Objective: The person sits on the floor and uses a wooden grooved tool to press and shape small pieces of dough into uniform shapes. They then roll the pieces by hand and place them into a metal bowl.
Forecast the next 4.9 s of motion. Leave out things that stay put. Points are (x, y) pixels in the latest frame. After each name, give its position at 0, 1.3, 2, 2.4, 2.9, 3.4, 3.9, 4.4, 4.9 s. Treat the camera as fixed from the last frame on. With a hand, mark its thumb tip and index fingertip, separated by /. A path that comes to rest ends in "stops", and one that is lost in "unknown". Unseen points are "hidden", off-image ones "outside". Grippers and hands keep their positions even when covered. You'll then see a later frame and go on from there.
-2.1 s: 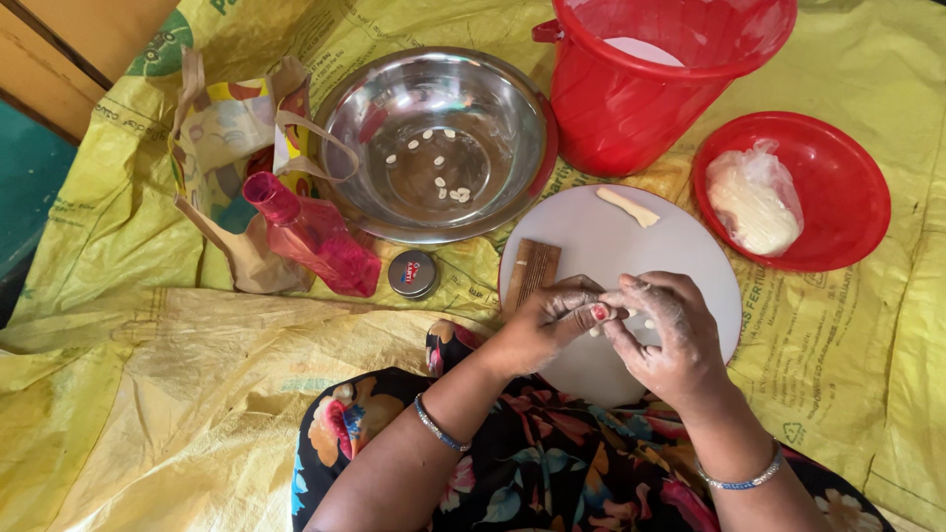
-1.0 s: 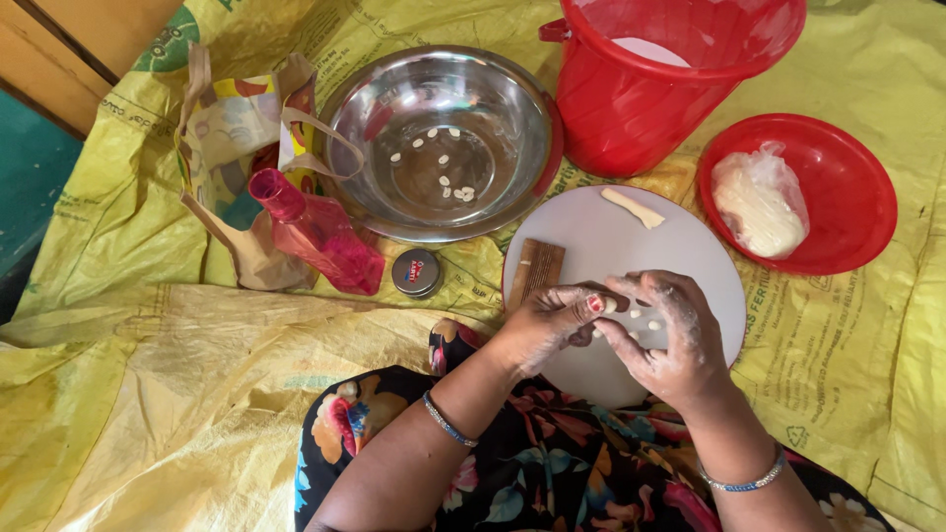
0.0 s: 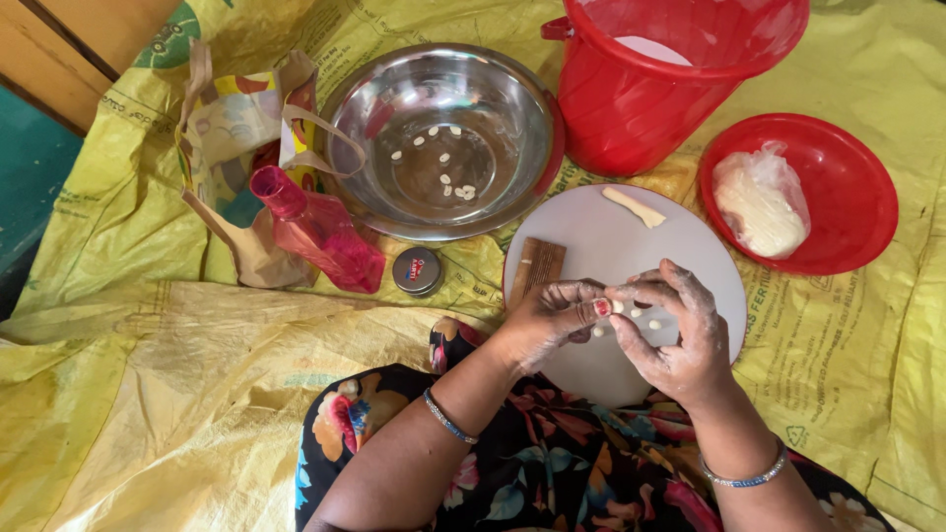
small lump of dough: hidden hidden hidden hidden (587, 336) (598, 334) (604, 326) (610, 319) (617, 311)
left hand: (603, 305)/(614, 306) (603, 302)/(606, 307) (589, 299)/(594, 306) (571, 328)/(573, 287) (592, 361)/(586, 271) (596, 335)/(597, 333) (591, 349)/(595, 352) (620, 328)/(630, 302) (615, 320)/(617, 303)
right hand: (614, 312)/(670, 258) (611, 312)/(646, 265) (602, 310)/(602, 262) (668, 310)/(671, 307) (609, 349)/(592, 325) (608, 343)/(604, 328) (618, 350)/(618, 337) (625, 310)/(629, 290) (632, 320)/(628, 305)

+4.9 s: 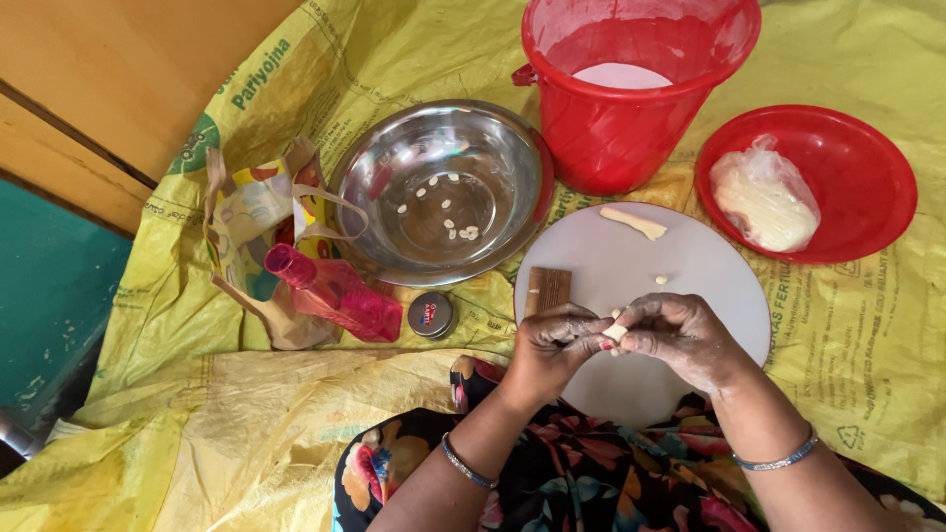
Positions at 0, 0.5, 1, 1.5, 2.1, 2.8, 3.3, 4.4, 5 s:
small lump of dough: (613, 332) (594, 324) (609, 329) (586, 304) (600, 347) (608, 339) hidden hidden hidden
small dough ball: hidden hidden hidden hidden hidden hidden (608, 341) (665, 336) hidden
small dough ball: hidden hidden hidden hidden hidden hidden hidden (645, 327) (601, 314)
left hand: (610, 343)/(609, 326) (590, 332)/(593, 319) (602, 339)/(614, 328) (583, 316)/(596, 307) (591, 346)/(599, 346) (594, 340)/(601, 341) (595, 342)/(596, 338) (567, 321)/(571, 320) (567, 322)/(582, 321)
right hand: (631, 339)/(625, 324) (615, 337)/(606, 330) (620, 336)/(629, 320) (591, 347)/(594, 313) (597, 356)/(595, 310) (605, 349)/(615, 299) (602, 348)/(609, 297) (666, 318)/(664, 309) (597, 327)/(597, 308)

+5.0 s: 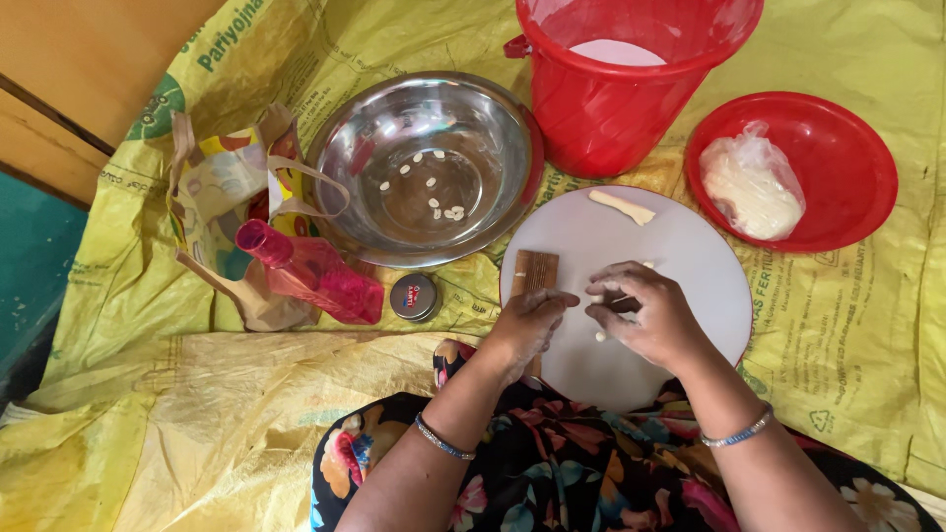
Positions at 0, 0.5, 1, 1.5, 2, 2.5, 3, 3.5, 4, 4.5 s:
small lump of dough: hidden hidden (576, 321) (582, 315) (588, 309) (600, 310) (589, 295) (589, 295) (591, 301) (616, 321)
small dough ball: (597, 299) (627, 299) (662, 299) (662, 299) (662, 299) (662, 299) (662, 299) (662, 299) (662, 299) hidden
left hand: (562, 305)/(576, 305) (560, 317)/(574, 306) (570, 327)/(572, 282) (576, 333)/(586, 304) (573, 307)/(575, 300) (585, 317)/(597, 291) (581, 307)/(586, 285) (581, 307)/(585, 285) (585, 310)/(590, 292) (608, 337)/(623, 320)
right hand: (593, 311)/(594, 292) (635, 307)/(631, 299) (585, 342)/(574, 308) (596, 340)/(593, 326) (601, 311)/(596, 302) (608, 301)/(610, 289) (603, 306)/(597, 289) (607, 306)/(599, 291) (599, 311)/(591, 307) (618, 333)/(629, 293)

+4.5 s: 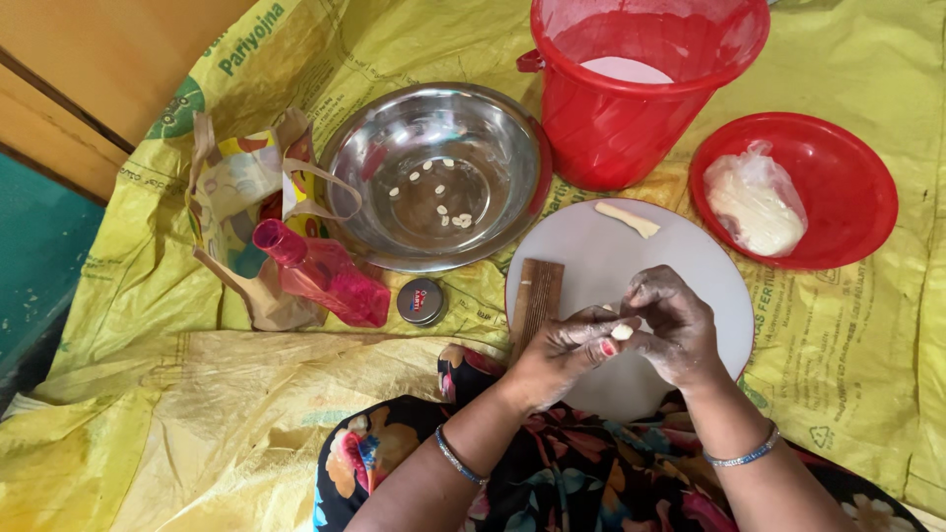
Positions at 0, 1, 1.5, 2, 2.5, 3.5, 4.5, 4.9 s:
small dough ball: hidden hidden hidden hidden hidden (600, 322) (667, 313) (667, 313)
left hand: (612, 348)/(627, 332) (597, 338)/(600, 335) (595, 350)/(590, 345) (565, 297)/(563, 323) (556, 310)/(570, 312) (591, 326)/(595, 324) (543, 300)/(554, 296) (539, 309)/(555, 292)
right hand: (623, 344)/(635, 305) (604, 347)/(606, 305) (619, 351)/(613, 294) (654, 322)/(654, 312) (672, 329)/(666, 329) (603, 338)/(596, 313) (685, 341)/(694, 332) (665, 322)/(656, 302)

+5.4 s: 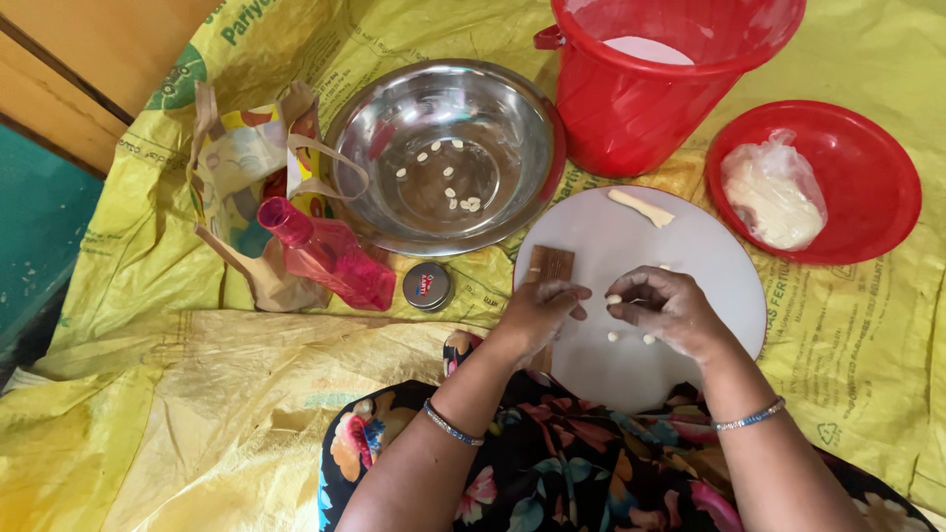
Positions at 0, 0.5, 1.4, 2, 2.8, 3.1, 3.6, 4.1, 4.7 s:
small lump of dough: hidden hidden hidden hidden (550, 305) (569, 297) (576, 297) (583, 297) (589, 304)
small dough ball: (613, 300) (601, 310) (700, 339) stops
left hand: (575, 300)/(588, 298) (591, 313)/(592, 311) (556, 279)/(558, 291) (553, 300)/(570, 281) (518, 251)/(567, 272) (544, 263)/(576, 274) (580, 307)/(596, 280) (582, 296)/(577, 291) (579, 294)/(586, 305)
right hand: (616, 312)/(614, 296) (599, 325)/(597, 301) (674, 292)/(689, 289) (627, 307)/(620, 290) (581, 299)/(588, 285) (572, 308)/(572, 290) (602, 295)/(612, 279) (587, 312)/(583, 286) (597, 314)/(592, 292)

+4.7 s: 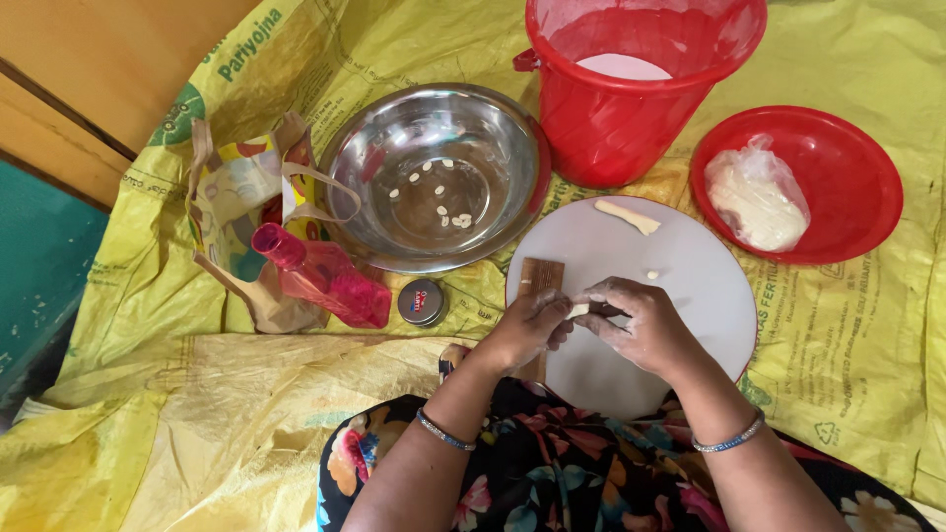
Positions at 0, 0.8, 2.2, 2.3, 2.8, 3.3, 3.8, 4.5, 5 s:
small lump of dough: (578, 310) (579, 311) (518, 280) (527, 282) (531, 283) (520, 277) (519, 280) (545, 293) (532, 289)
left hand: (568, 301)/(576, 311) (572, 310)/(577, 315) (440, 265)/(516, 247) (444, 269)/(525, 246) (455, 272)/(532, 245) (442, 267)/(519, 240) (444, 271)/(519, 243) (465, 281)/(535, 253) (460, 277)/(531, 249)
right hand: (585, 320)/(579, 298) (577, 323)/(578, 304) (538, 359)/(515, 327) (543, 346)/(516, 314) (547, 367)/(520, 309) (553, 382)/(516, 320) (567, 381)/(518, 320) (580, 371)/(534, 307) (572, 373)/(532, 308)

